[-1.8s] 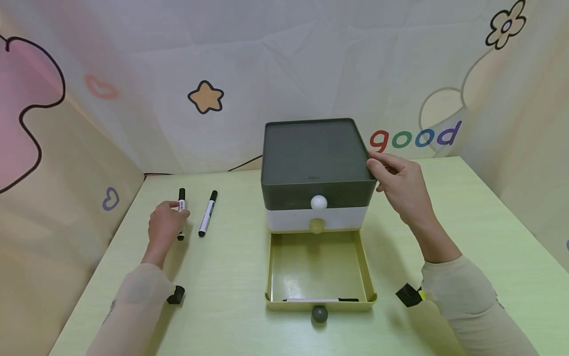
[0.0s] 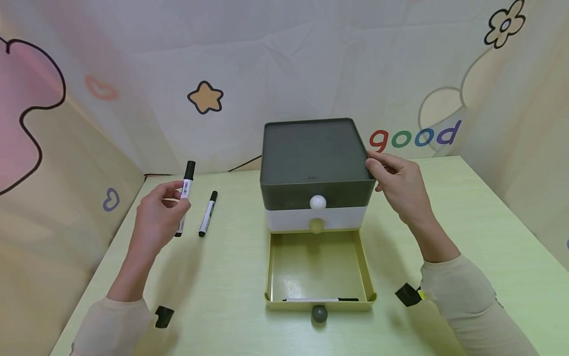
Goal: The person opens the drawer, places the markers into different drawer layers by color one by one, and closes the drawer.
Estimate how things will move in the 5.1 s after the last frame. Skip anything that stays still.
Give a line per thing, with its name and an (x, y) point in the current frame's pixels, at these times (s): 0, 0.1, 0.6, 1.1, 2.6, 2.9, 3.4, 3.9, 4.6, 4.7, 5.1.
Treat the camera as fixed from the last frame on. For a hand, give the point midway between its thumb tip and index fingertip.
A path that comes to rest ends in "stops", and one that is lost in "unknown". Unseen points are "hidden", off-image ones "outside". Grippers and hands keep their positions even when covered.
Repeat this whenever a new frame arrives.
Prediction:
white marker with black cap: (185, 199) (186, 198) (202, 200) (229, 205) (311, 246) (316, 259) (321, 271) (324, 274) (320, 295) stops
left hand: (194, 191) (195, 191) (211, 193) (237, 200) (308, 244) (315, 254) (320, 265) (323, 269) (312, 256) (305, 250) (276, 234)

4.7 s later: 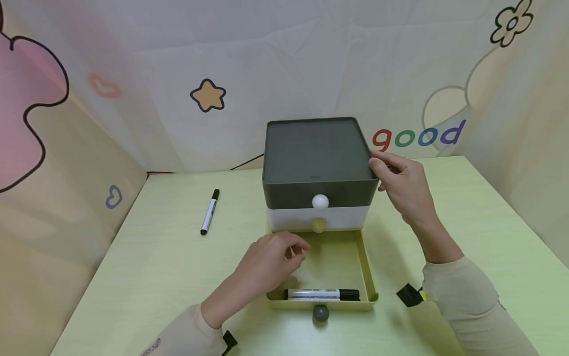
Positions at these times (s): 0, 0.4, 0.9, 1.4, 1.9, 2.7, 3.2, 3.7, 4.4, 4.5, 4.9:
left hand: (307, 249) (278, 233) (250, 217) (227, 205) (220, 198) (218, 204) (218, 207) (218, 208) (217, 202) stops

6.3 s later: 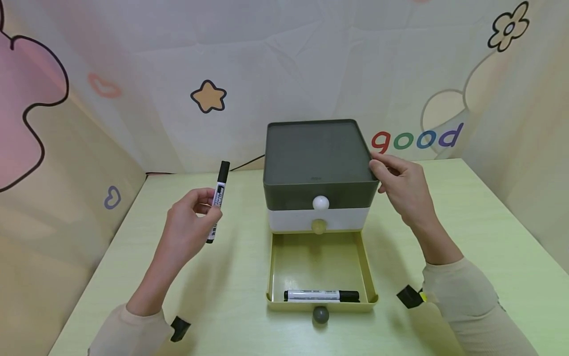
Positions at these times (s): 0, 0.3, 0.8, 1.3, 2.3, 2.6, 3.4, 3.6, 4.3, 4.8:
white marker with black cap: (217, 202) (221, 202) (232, 204) (246, 208) (284, 214) (291, 219) (316, 243) (320, 249) (323, 268) (321, 286)
left hand: (224, 201) (228, 201) (238, 203) (252, 209) (285, 218) (292, 223) (309, 246) (313, 250) (318, 263) (320, 273)

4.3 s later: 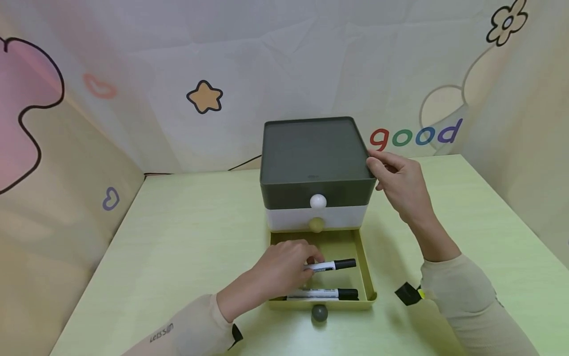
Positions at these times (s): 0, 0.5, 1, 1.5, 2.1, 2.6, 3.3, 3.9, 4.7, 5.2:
white marker with black cap: (320, 294) (320, 294) (320, 294) (320, 294) (320, 294) (320, 294) (320, 277) (316, 236) hidden hidden
white marker with black cap: (321, 267) (319, 285) (319, 285) (319, 285) (319, 285) (319, 285) (317, 267) hidden hidden hidden
yellow drawer with dark round knob: (319, 270) (319, 270) (319, 270) (319, 270) (319, 270) (320, 269) (319, 261) (317, 247) (317, 235) hidden
left hand: (316, 262) (318, 272) (321, 290) (324, 299) (324, 305) (328, 306) (324, 293) (321, 271) (321, 245) unknown

